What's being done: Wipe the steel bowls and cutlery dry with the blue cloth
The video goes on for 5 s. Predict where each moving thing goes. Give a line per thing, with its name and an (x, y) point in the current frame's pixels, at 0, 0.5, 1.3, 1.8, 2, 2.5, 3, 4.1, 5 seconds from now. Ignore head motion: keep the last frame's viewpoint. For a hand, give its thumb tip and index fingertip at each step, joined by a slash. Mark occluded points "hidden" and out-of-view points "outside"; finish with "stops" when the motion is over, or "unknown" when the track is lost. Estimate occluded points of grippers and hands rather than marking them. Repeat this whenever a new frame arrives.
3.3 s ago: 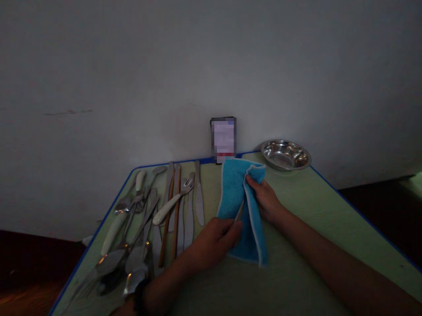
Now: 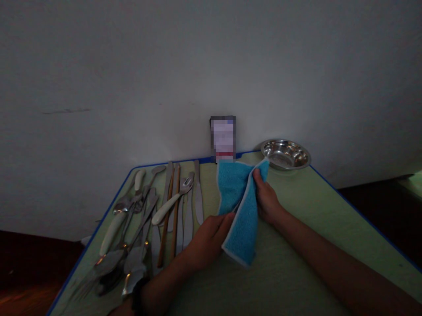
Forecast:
blue cloth: (242, 207) (243, 214) (242, 208) (243, 215) (243, 213) (244, 218) (244, 212) (241, 206) (257, 245)
round steel spoon: (237, 207) (237, 205) (237, 207) (236, 202) (236, 206) (235, 201) (238, 211) hidden (222, 209)
left hand: (236, 216)/(237, 237) (237, 217)/(231, 240) (237, 217)/(235, 240) (232, 211)/(227, 234) (236, 215)/(231, 237) (230, 210)/(229, 233) (239, 220)/(234, 243) (238, 242)/(238, 251) (213, 195)/(222, 201)
right hand: (255, 169)/(248, 183) (245, 177)/(244, 176) (250, 173)/(249, 181) (244, 178)/(245, 183) (246, 176)/(246, 182) (244, 180)/(245, 183) (251, 173)/(252, 187) (251, 172)/(247, 178) (230, 216)/(243, 222)

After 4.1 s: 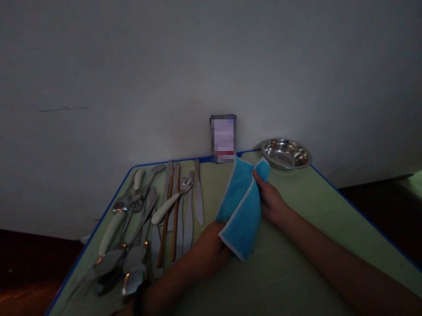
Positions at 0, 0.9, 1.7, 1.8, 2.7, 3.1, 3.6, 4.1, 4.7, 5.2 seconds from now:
blue cloth: (242, 205) (258, 245) (259, 241) (256, 246) (247, 232) (244, 236) (241, 226) (242, 215) (242, 223) (241, 210)
round steel spoon: hidden (223, 208) (203, 190) (211, 196) (225, 204) (233, 211) (231, 210) (231, 208) (231, 206) hidden
left hand: (239, 241)/(238, 250) (213, 194)/(222, 201) (179, 169)/(192, 178) (195, 176)/(202, 187) (229, 202)/(227, 224) (238, 215)/(240, 232) (234, 213)/(237, 225) (239, 219)/(242, 231) (235, 213)/(234, 229) (240, 231)/(240, 238)
right hand: (252, 172)/(247, 177) (231, 215)/(243, 222) (251, 199)/(248, 209) (244, 207)/(245, 215) (255, 179)/(245, 197) (243, 187)/(243, 200) (239, 191)/(239, 207) (250, 180)/(249, 193) (240, 191)/(238, 200) (250, 180)/(250, 181)

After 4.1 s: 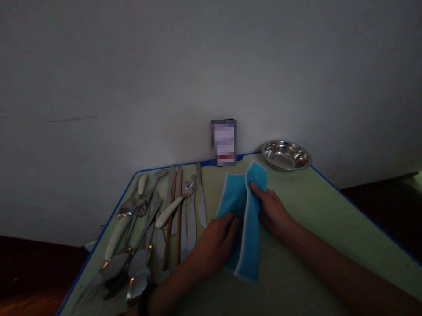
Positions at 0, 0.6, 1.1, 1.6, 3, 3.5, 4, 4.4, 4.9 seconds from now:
blue cloth: (244, 218) (245, 226) (243, 212) (235, 215) (236, 218) (234, 220) (239, 217) (252, 160) (236, 148)
round steel spoon: (233, 210) (234, 208) hidden hidden hidden hidden hidden (230, 164) (221, 151)
left hand: (241, 221)/(244, 233) (237, 215)/(237, 231) (242, 234)/(243, 240) (240, 224)/(243, 212) unknown
right hand: (251, 183)/(250, 195) (242, 194)/(240, 202) (251, 183)/(251, 183) (256, 181)/(256, 195) (249, 182)/(248, 192) (246, 186)/(248, 192) (252, 184)/(251, 189) (256, 142)/(255, 129) (241, 122)/(238, 127)

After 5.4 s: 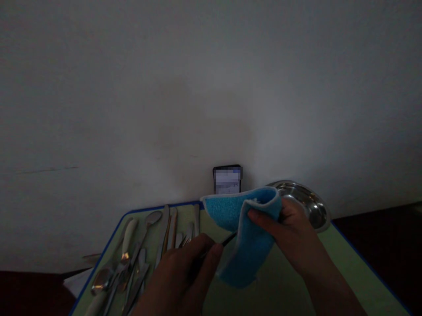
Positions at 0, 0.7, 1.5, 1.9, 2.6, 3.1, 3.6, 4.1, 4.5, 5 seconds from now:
blue cloth: (247, 230) (256, 271) (253, 247) (248, 247) (249, 216) (259, 216) (256, 241) (253, 250) (250, 261) (237, 265)
round steel spoon: (228, 240) (227, 239) (231, 236) (228, 234) (234, 221) (221, 218) (228, 245) (220, 242) (227, 238) (213, 244)
left hand: (223, 251)/(219, 275) (226, 250)/(227, 249) (229, 247)/(229, 253) (226, 245)/(227, 243) (232, 239)/(237, 221) (215, 233)/(214, 225) (226, 252)/(230, 245) (222, 251)/(226, 241) (230, 242)/(235, 241) (223, 240)/(229, 242)
right hand: (250, 215)/(248, 214) (252, 210)/(254, 222) (256, 217)/(251, 220) (248, 215)/(247, 218) (273, 188)/(254, 195) (297, 183)/(269, 172) (273, 200)/(259, 176) (241, 213)/(249, 211) (267, 195)/(260, 209) (234, 210)/(240, 202)

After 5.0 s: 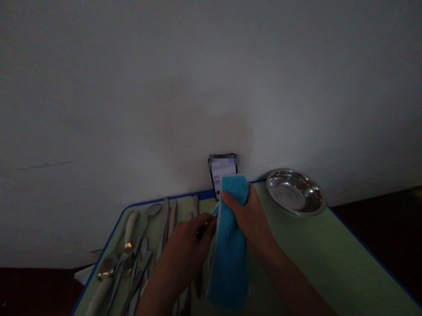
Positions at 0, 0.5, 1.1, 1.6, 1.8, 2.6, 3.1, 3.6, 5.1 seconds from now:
blue cloth: (231, 241) (238, 206) (242, 224) (240, 245) (247, 243) (243, 228) (251, 224) (255, 218) (265, 262)
round steel spoon: (208, 225) (217, 220) (218, 218) (217, 226) (219, 224) (228, 223) (242, 222) (249, 218) (213, 225)
left hand: (217, 220)/(224, 223) (226, 222)/(225, 221) (214, 232)/(214, 242) (210, 237)/(207, 257) (216, 233)/(214, 250) (229, 232)/(231, 242) (245, 234)/(246, 250) (234, 249)/(234, 269) (184, 205)/(190, 207)
right hand: (226, 192)/(234, 187) (244, 179)/(235, 188) (245, 190)/(238, 183) (238, 194)/(234, 204) (248, 196)/(237, 200) (248, 185)/(249, 194) (263, 174)/(268, 201) (283, 165)/(279, 189) (229, 234)/(233, 245)

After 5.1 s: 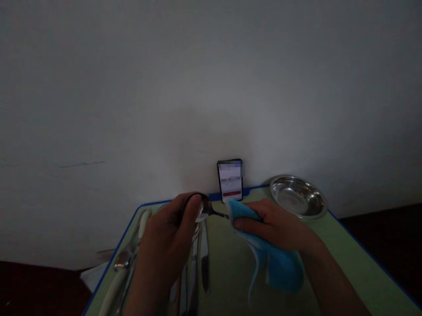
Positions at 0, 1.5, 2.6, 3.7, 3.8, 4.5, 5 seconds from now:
blue cloth: (267, 248) (272, 253) (258, 208) (256, 241) (256, 227) (257, 235) (259, 235)
round steel spoon: (223, 215) (228, 213) (217, 219) (234, 217) (234, 215) (237, 217) (237, 218)
left hand: (200, 196)/(203, 201) (202, 192)/(207, 204) (217, 193)/(218, 195) (237, 220)/(240, 226) (237, 222)/(240, 234) (240, 227)/(237, 249) (238, 224)/(233, 242)
right hand: (236, 223)/(240, 235) (244, 220)/(243, 230) (268, 179)/(254, 175) (249, 196)/(243, 195) (252, 192)/(248, 189) (262, 188)/(256, 193) (254, 193)/(253, 194)

